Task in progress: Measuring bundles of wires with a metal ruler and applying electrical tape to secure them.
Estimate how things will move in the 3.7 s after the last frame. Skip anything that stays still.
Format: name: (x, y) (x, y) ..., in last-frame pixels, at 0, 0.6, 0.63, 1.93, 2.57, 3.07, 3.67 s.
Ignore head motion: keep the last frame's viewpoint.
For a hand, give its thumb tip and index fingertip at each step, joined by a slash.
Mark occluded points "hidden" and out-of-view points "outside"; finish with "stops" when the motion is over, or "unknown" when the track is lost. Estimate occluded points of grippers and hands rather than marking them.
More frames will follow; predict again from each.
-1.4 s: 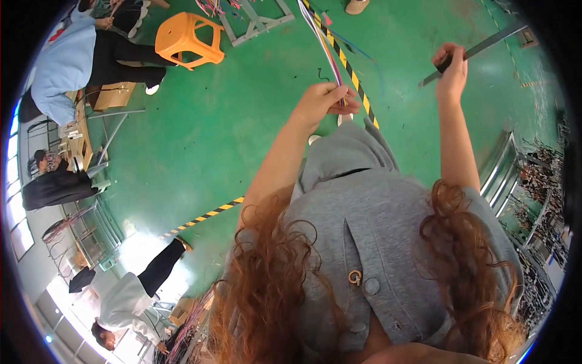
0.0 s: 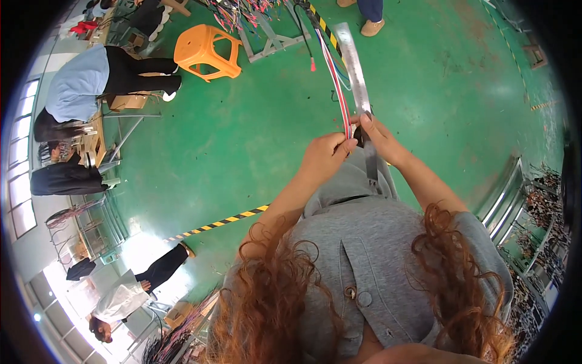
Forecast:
bundle of multicolored wires: (338, 87) (336, 91) (337, 92) (336, 101) (334, 103) (329, 101) (332, 90)
long metal ruler: (361, 96) (353, 96) (353, 96) (352, 110) (350, 109) (352, 108) (350, 102)
left hand: (353, 142)/(345, 152) (352, 140)/(355, 152) (352, 140)/(355, 152) (353, 132)/(353, 150) (352, 136)/(349, 151) (336, 131)/(351, 152) (348, 139)/(344, 148)
right hand: (363, 116)/(349, 124) (358, 127)/(359, 132) (358, 126)/(358, 131) (348, 113)/(335, 112) (345, 109)/(330, 117) (351, 111)/(333, 124) (344, 114)/(339, 127)

